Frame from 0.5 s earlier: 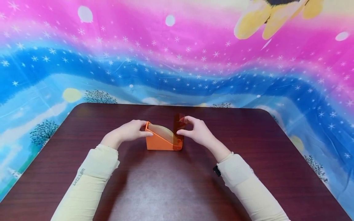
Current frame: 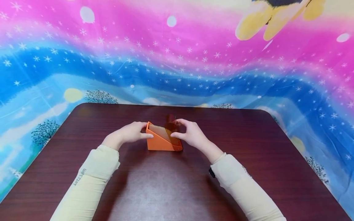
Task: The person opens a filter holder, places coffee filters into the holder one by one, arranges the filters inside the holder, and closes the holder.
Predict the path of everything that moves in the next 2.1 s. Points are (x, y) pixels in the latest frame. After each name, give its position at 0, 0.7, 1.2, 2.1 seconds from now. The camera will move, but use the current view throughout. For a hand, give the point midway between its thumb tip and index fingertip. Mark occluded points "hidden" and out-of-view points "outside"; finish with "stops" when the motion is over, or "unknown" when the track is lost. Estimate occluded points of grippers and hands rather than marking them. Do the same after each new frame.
translucent brown filter holder lid: (173, 130) (166, 130) (164, 131) (161, 132)
right hand: (174, 129) (168, 132) (167, 133) (167, 135)

